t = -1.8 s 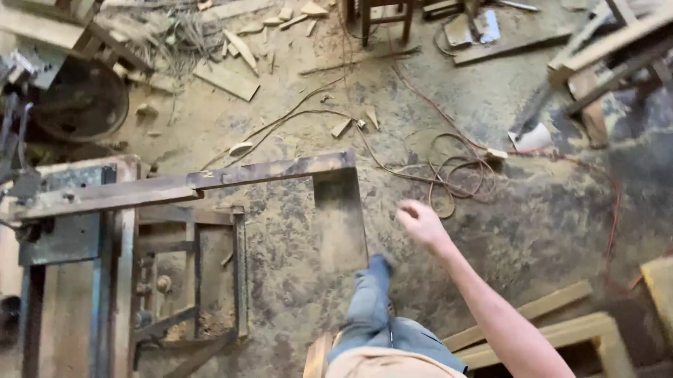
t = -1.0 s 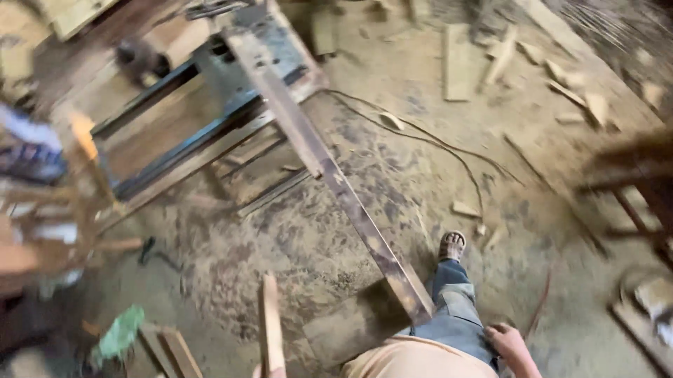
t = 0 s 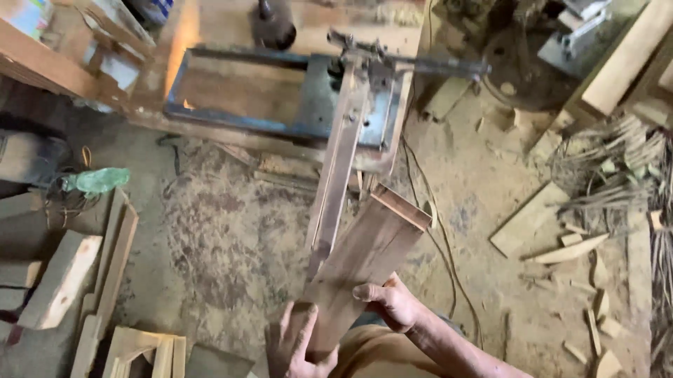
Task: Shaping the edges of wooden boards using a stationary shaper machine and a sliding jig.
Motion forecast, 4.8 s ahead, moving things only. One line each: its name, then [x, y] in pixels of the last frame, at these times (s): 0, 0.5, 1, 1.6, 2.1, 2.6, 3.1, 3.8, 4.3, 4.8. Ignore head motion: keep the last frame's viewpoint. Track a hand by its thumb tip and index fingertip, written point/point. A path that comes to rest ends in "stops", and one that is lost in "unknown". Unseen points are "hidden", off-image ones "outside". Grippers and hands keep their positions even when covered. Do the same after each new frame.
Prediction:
reddish wooden board with tenon ends: [355, 271] [336, 205] [346, 170] [308, 159] [320, 123] [328, 104] [325, 119] [323, 127] [322, 115] [318, 103]
sliding jig with long fence and clamp lever: [350, 103] [350, 103] [350, 103] [360, 103] [357, 85] [364, 78] [364, 171] [359, 182] [376, 182] [378, 160]
left hand: [332, 339]/[314, 308] [336, 278]/[302, 234] [370, 224]/[313, 193] [318, 202]/[278, 171] [316, 130]/[301, 112] [317, 105]/[307, 102] [313, 120]/[301, 121] [311, 129]/[300, 130] [312, 116]/[304, 118] [329, 102]/[300, 107]
right hand: [355, 292]/[359, 296] [341, 197]/[365, 214] [406, 147]/[391, 153] [480, 49]/[469, 48] [467, 31]/[455, 30] [506, 58]/[464, 62] [401, 147]/[393, 138] [363, 157]/[362, 157] [424, 181]/[424, 176] [479, 128]/[475, 127]

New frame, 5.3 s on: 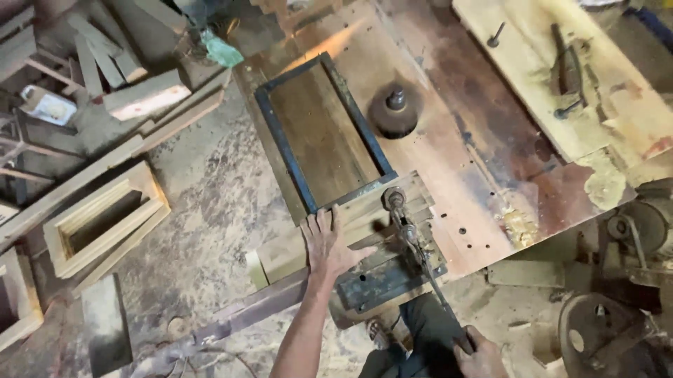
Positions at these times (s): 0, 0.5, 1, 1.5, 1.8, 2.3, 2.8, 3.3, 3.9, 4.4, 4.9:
reddish wooden board with tenon ends: [339, 231] [330, 209] [316, 184] [311, 178] [310, 176] [308, 171] [310, 166] [309, 164] [307, 153] [300, 144] [318, 184]
sliding jig with long fence and clamp lever: [381, 257] [367, 233] [351, 207] [346, 200] [344, 197] [341, 193] [337, 190] [335, 184] [334, 178] [329, 169] [346, 213]
left hand: [375, 250]/[336, 204] [362, 224]/[328, 184] [350, 196]/[315, 158] [346, 190]/[312, 152] [343, 187]/[312, 150] [344, 182]/[312, 146] [340, 178]/[310, 143] [340, 174]/[311, 138] [334, 167]/[306, 132] [326, 159]/[301, 122] [331, 193]/[312, 170]
right hand: [454, 344]/[460, 343] [436, 312]/[437, 310] [419, 282]/[427, 265] [414, 275]/[416, 266] [411, 271]/[412, 270] [405, 268]/[407, 267] [401, 259]/[404, 254] [402, 255]/[403, 252] [400, 244]/[400, 243] [392, 230]/[394, 223] [429, 297]/[423, 277]

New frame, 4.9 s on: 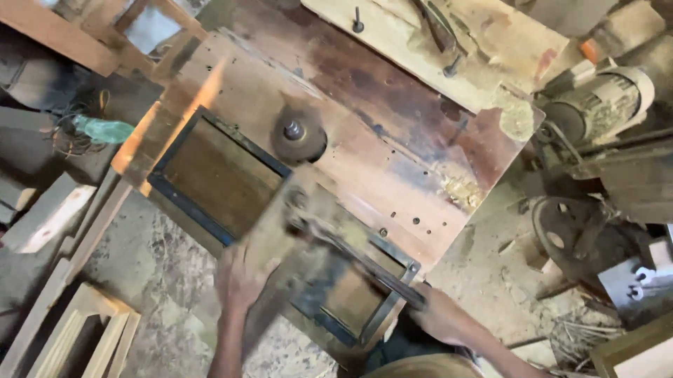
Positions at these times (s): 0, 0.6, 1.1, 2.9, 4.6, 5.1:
reddish wooden board with tenon ends: [258, 252] [244, 329] outside outside outside outside
sliding jig with long fence and clamp lever: [303, 257] [343, 274] [330, 255] stops
left hand: [275, 256]/[245, 239] [209, 373]/outside outside unknown
right hand: [415, 312]/[401, 290] [473, 337]/[448, 305] outside/[459, 353] outside outside outside

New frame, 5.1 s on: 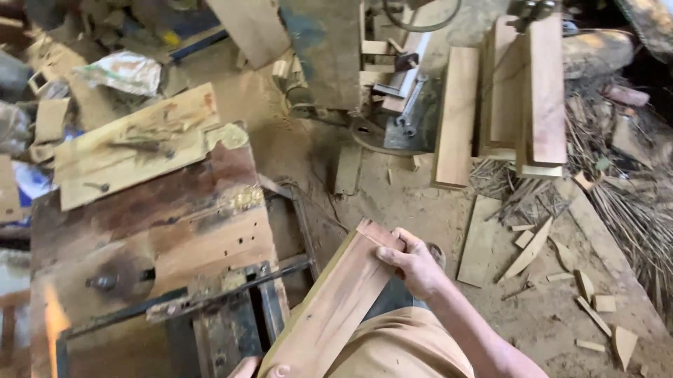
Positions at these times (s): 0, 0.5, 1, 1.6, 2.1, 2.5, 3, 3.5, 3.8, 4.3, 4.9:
reddish wooden board with tenon ends: [331, 305] [362, 242] [403, 164] [421, 141] [434, 121] stops
pale wooden board with dark stain: [457, 116] [457, 116] [463, 120] [471, 110] [434, 152] [375, 201] [335, 257] [333, 244] [330, 284] [262, 363] outside
sliding jig with long fence and clamp lever: [216, 331] [216, 331] [216, 331] [216, 331] [216, 331] [216, 331] [216, 331] [216, 331] [216, 331] [216, 331] [219, 346]
right hand: [378, 249]/[394, 251] [430, 170]/[421, 169] [440, 156]/[471, 137] [462, 120]/[474, 116] [452, 141]/[453, 148] [382, 189]/[393, 193] [337, 205]/[328, 216] [309, 225]/[291, 247] [275, 298]/[259, 316] [277, 303]/[275, 302] [270, 290]/[260, 282]

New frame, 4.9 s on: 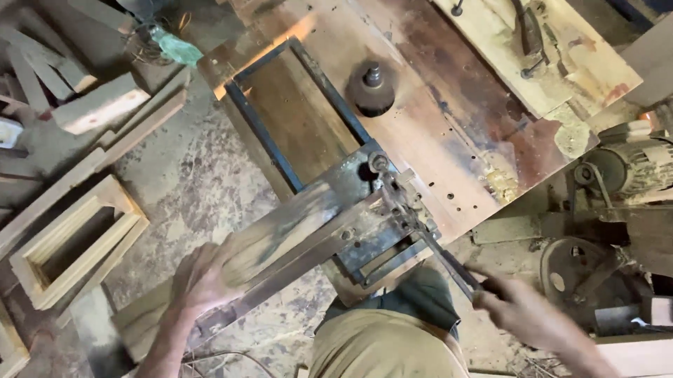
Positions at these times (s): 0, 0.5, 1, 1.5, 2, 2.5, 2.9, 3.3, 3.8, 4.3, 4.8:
pale wooden board with dark stain: [258, 252] [304, 223] [325, 211] [330, 206] [327, 208] [323, 211] [320, 212] [309, 202] [296, 186] [294, 178] [292, 174]
sliding jig with long fence and clamp lever: [357, 220] [369, 207] [378, 207] [372, 212] [375, 219] [371, 223] [371, 220] [352, 211] [345, 193] [340, 187] [336, 184]
left hand: [245, 289]/[232, 235] [297, 231]/[297, 202] [311, 213]/[305, 196] [311, 214]/[310, 193] [349, 239]/[313, 188] [351, 231]/[316, 189] [356, 223]/[316, 189] [344, 206]/[304, 176] [333, 187]/[293, 159] [327, 183]/[291, 156] [324, 179]/[289, 155]
right hand: [475, 297]/[462, 267] [466, 295]/[459, 269] [466, 309]/[456, 277] [470, 316]/[466, 287] [455, 307]/[463, 289] [462, 303]/[460, 294] [456, 288]/[458, 289] [443, 276]/[439, 256] [433, 264]/[429, 236] [418, 247]/[423, 234] [412, 241]/[419, 229]

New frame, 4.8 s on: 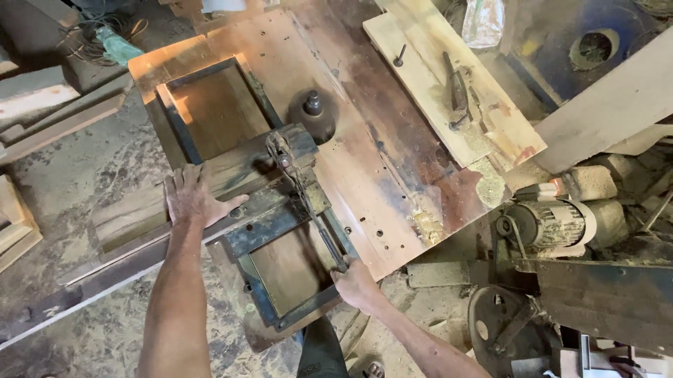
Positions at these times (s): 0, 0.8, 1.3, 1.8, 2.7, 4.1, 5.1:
pale wooden board with dark stain: [208, 189] [204, 184] [201, 180] [199, 179] [196, 174] [193, 165] [242, 234]
sliding jig with long fence and clamp lever: [261, 207] [258, 199] [254, 195] [252, 192] [251, 188] [246, 181] [293, 252]
left hand: [245, 199]/[208, 167] [243, 192]/[204, 156] [243, 189]/[203, 154] [241, 186]/[202, 152] [239, 181]/[200, 148] [237, 173]/[198, 139] [256, 235]/[240, 209]
right hand: [331, 276]/[342, 263] [328, 269]/[337, 253] [327, 269]/[335, 250] [329, 268]/[334, 249] [323, 256]/[331, 242] [320, 247]/[323, 250] [375, 348]/[368, 327]

